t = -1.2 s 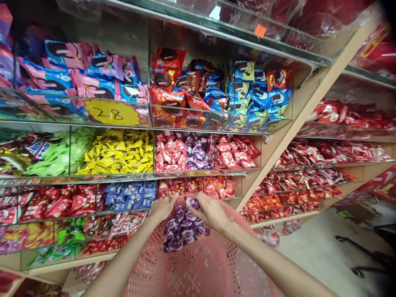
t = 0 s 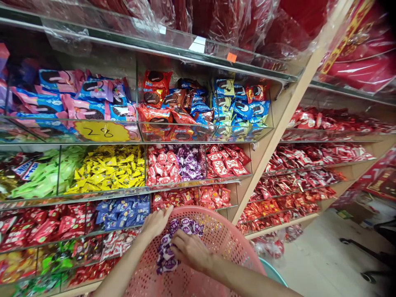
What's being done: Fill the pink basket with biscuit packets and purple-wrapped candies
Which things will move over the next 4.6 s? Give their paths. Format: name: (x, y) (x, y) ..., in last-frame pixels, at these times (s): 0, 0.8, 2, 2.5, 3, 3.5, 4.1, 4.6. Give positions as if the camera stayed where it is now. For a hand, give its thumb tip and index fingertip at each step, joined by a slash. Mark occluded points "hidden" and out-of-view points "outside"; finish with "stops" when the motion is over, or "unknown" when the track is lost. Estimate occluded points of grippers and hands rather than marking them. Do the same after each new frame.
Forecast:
pink perforated plastic basket: (193, 261) (197, 250) (191, 269) (192, 271) (192, 253) (199, 252) (197, 246) (193, 254)
purple-wrapped candy: hidden hidden (181, 223) (175, 228) hidden hidden hidden hidden
right hand: (171, 250)/(172, 246) (183, 154)/(178, 147) (184, 228)/(184, 223) (177, 250)/(175, 239) (171, 255)/(172, 241) (187, 172)/(186, 170) (186, 153)/(186, 154) (192, 185)/(195, 174)

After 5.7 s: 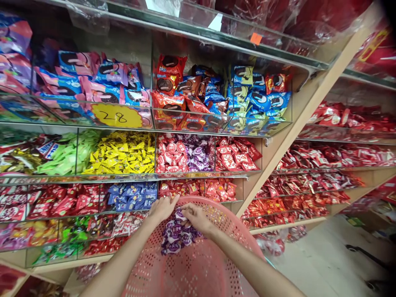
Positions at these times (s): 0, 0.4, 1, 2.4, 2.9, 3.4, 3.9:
pink perforated plastic basket: (194, 254) (195, 244) (196, 239) (200, 233) (199, 238) (200, 239) (200, 249)
purple-wrapped candy: hidden hidden hidden hidden (199, 152) (199, 154) (195, 182)
right hand: (181, 210)/(181, 210) (178, 222)/(178, 211) (177, 225)/(175, 214) (188, 133)/(189, 135) (204, 151)/(203, 155) (204, 155)/(202, 157) (196, 186)/(195, 179)

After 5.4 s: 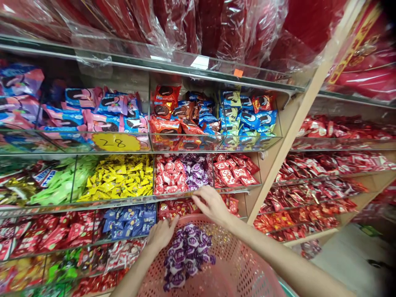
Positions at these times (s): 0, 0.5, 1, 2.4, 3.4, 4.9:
pink perforated plastic basket: (204, 265) (203, 247) (203, 249) (203, 261) (204, 251) (202, 244)

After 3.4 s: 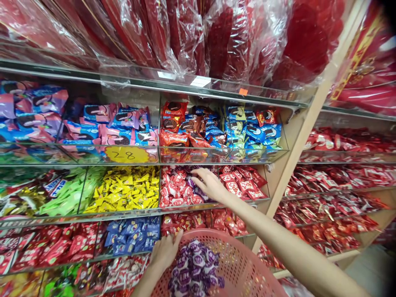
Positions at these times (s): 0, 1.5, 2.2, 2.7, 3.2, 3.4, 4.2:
pink perforated plastic basket: (212, 272) (209, 264) (211, 270) (215, 282) outside outside outside
purple-wrapped candy: hidden hidden (194, 171) (200, 174) (206, 230) (213, 250) (220, 246)
right hand: (193, 180)/(190, 175) (180, 170)/(179, 162) (194, 168)/(193, 163) (201, 175)/(203, 172) (209, 238)/(204, 227) (213, 253)/(207, 244) (223, 249)/(217, 240)

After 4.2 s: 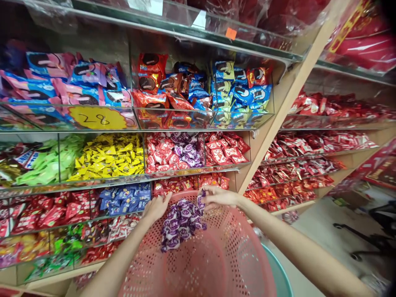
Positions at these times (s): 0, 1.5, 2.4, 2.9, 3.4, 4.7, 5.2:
pink perforated plastic basket: (196, 251) (196, 241) (196, 235) (197, 232) (197, 239) (196, 256) (195, 256)
purple-wrapped candy: (201, 200) (203, 223) (207, 225) (207, 225) (207, 226) hidden hidden
purple-wrapped candy: hidden hidden hidden hidden hidden (205, 203) (206, 219)
right hand: (203, 202)/(199, 197) (213, 230)/(203, 221) (190, 147)/(187, 147) (188, 140)/(184, 137) (194, 155)/(190, 153) (203, 211)/(201, 200) (209, 222)/(207, 216)

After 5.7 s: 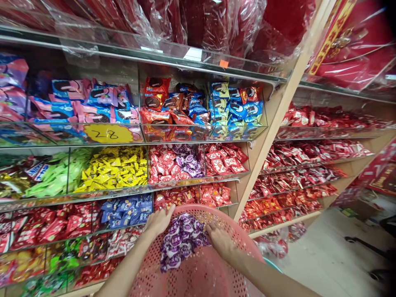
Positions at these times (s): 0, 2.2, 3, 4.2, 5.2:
pink perforated plastic basket: (198, 259) (199, 246) (201, 272) (199, 258) (196, 242)
purple-wrapped candy: hidden hidden (214, 211) (205, 225) hidden
right hand: (211, 233)/(206, 230) (180, 145)/(182, 142) (215, 217)/(215, 206) (207, 226)/(208, 222) (209, 236)/(211, 245)

